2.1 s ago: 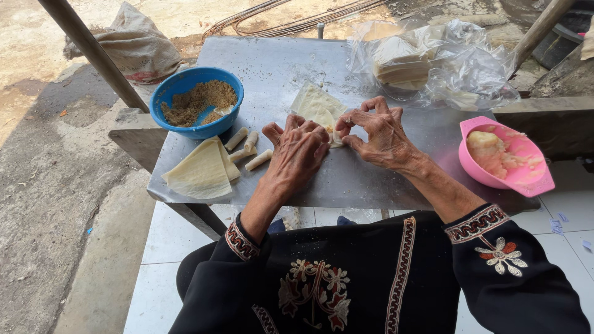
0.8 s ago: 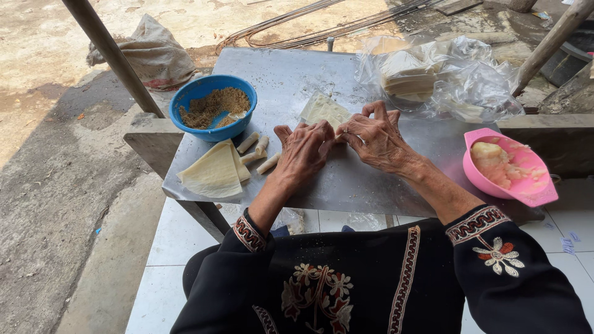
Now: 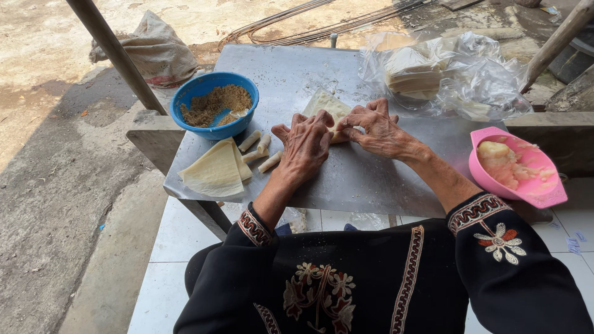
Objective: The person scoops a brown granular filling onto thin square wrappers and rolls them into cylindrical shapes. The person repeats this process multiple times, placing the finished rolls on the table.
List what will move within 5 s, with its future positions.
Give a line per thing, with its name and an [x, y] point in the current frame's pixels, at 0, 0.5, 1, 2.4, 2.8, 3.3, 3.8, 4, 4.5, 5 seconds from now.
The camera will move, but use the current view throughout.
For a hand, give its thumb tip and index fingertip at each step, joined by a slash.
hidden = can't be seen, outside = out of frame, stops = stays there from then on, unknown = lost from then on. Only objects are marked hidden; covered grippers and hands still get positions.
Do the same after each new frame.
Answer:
thin pastry wrapper roll: [331, 116] [330, 112] [328, 111] [327, 110] [325, 110] [324, 112] [327, 114] [325, 113] [326, 107] [328, 102]
left hand: [327, 136]/[330, 129] [330, 144]/[332, 134] [325, 137]/[329, 135] [328, 135]/[328, 130] [323, 134]/[328, 129] [319, 136]/[327, 128] [314, 140]/[323, 123] [311, 141]/[316, 111] [308, 140]/[315, 95] [311, 137]/[315, 91]
right hand: [342, 139]/[338, 134] [342, 136]/[339, 130] [340, 141]/[337, 130] [340, 137]/[339, 125] [338, 130]/[335, 124] [338, 133]/[335, 123] [336, 126]/[332, 119] [338, 124]/[330, 117] [338, 130]/[321, 108] [344, 118]/[331, 96]

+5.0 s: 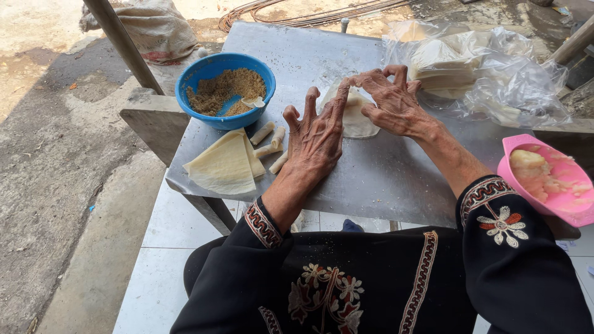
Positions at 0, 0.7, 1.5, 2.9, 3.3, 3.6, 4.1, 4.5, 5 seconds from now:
white plastic spoon: [254, 102] [254, 102] [254, 102] [232, 100] [246, 84] [224, 94] [243, 91] [347, 100] [388, 115]
thin pastry wrapper roll: [353, 95] [349, 101] [340, 90] [266, 142] stops
left hand: [331, 131]/[343, 81] [329, 138]/[345, 114] [360, 163]/[362, 131] [375, 209]/[363, 185] [375, 210]/[364, 184] [370, 210]/[365, 183] [376, 208]/[363, 182] [353, 188]/[350, 159] [358, 165]/[350, 146]
right hand: [366, 113]/[354, 87] [354, 110]/[354, 100] [345, 95]/[337, 90] [253, 91]/[246, 91] [277, 78]/[269, 77] [242, 90]/[235, 91] [281, 86]/[271, 85] [398, 100]/[386, 96] [432, 119]/[422, 116]

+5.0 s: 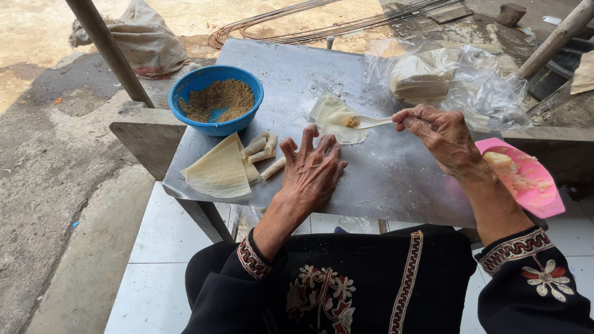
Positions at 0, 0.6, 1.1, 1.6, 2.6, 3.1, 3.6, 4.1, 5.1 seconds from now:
white plastic spoon: [368, 122] [378, 120] [366, 132] [364, 128] [238, 112] stops
left hand: [342, 168]/[334, 151] [330, 145]/[333, 140] [329, 159]/[323, 141] [331, 159]/[319, 146] [333, 159]/[323, 141] [335, 162]/[321, 156] [336, 164]/[329, 145] [343, 163]/[336, 144] [337, 150]/[339, 141]
right hand: [406, 124]/[397, 122] [420, 125]/[410, 121] [399, 133]/[392, 131] [395, 138]/[387, 134] [248, 125]/[238, 99] [259, 132]/[241, 113] [366, 138]/[375, 132] [362, 138]/[367, 129] [355, 136]/[350, 132]

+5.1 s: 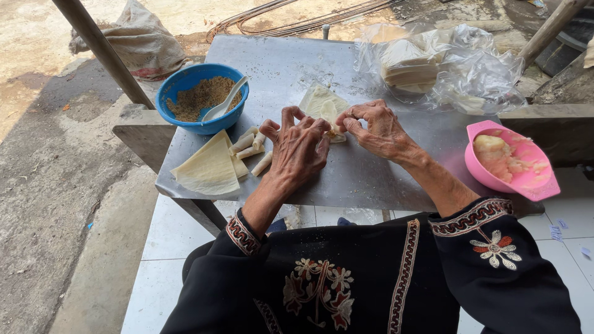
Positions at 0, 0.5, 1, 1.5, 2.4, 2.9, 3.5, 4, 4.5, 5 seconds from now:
thin pastry wrapper roll: [327, 113] [325, 113] [327, 108] [327, 109] [326, 109] [320, 106] [319, 106] [318, 104] stops
left hand: [325, 142]/[327, 132] [322, 142]/[327, 138] [319, 136]/[325, 131] [322, 132]/[323, 129] [323, 129]/[325, 124] [324, 137]/[323, 125] [324, 129]/[325, 124] [322, 130]/[321, 126] [315, 128]/[322, 118] [311, 130]/[321, 114]
right hand: [343, 126]/[339, 123] [345, 138]/[336, 129] [340, 147]/[336, 131] [338, 140]/[335, 130] [337, 132]/[335, 124] [338, 138]/[333, 128] [336, 133]/[332, 124] [335, 132]/[332, 121] [335, 125]/[331, 118] [333, 120]/[329, 115]

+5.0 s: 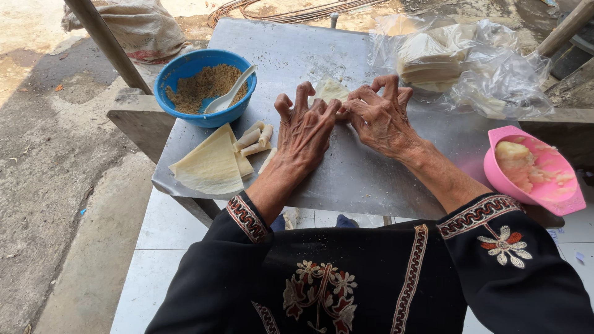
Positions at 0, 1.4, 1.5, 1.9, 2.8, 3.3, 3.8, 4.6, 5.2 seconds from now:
white plastic spoon: [228, 95] [228, 95] [228, 95] [228, 95] [236, 90] [228, 79] [215, 79] [359, 81] [366, 95]
left hand: [323, 126]/[334, 110] [321, 133]/[325, 110] [321, 133]/[324, 111] [321, 131]/[325, 111] [346, 131]/[350, 111] [350, 132]/[358, 108] [347, 126]/[350, 107] [311, 130]/[314, 106] [323, 125]/[310, 118]
right hand: [346, 117]/[342, 111] [361, 117]/[341, 94] [359, 113]/[341, 90] [344, 102]/[344, 88] [248, 88]/[244, 76] [237, 63]/[241, 63] [228, 61]/[229, 68] [385, 71]/[378, 73] [392, 87]/[390, 89]

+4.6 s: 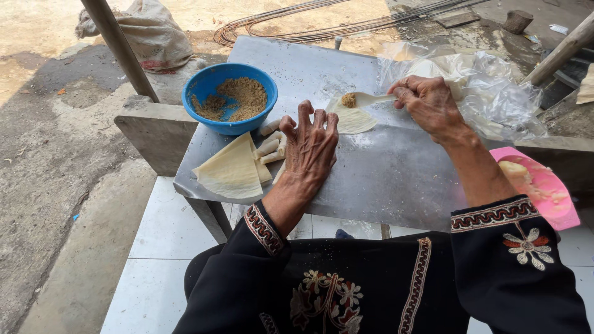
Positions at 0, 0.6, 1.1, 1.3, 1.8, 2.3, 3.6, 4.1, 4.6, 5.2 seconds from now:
white plastic spoon: [368, 98] [373, 112] [333, 67] [256, 92] [266, 99] stops
thin pastry wrapper roll: [352, 117] [352, 117] [352, 117] [352, 117] [352, 117] [359, 113] [363, 105] stops
left hand: [322, 141]/[326, 119] [333, 137]/[321, 130] [330, 141]/[329, 122] [324, 143]/[334, 113] [325, 139]/[332, 127] [343, 125]/[335, 105] [345, 127]/[350, 114] [349, 117]/[345, 107] [345, 118]/[346, 113] [341, 119]/[346, 112]
right hand: [395, 90]/[387, 92] [400, 106]/[398, 107] [364, 66]/[356, 68] [280, 76]/[278, 70] [370, 112]/[377, 112] [370, 114]/[370, 112] [357, 129]/[352, 117] [355, 123]/[353, 116] stops

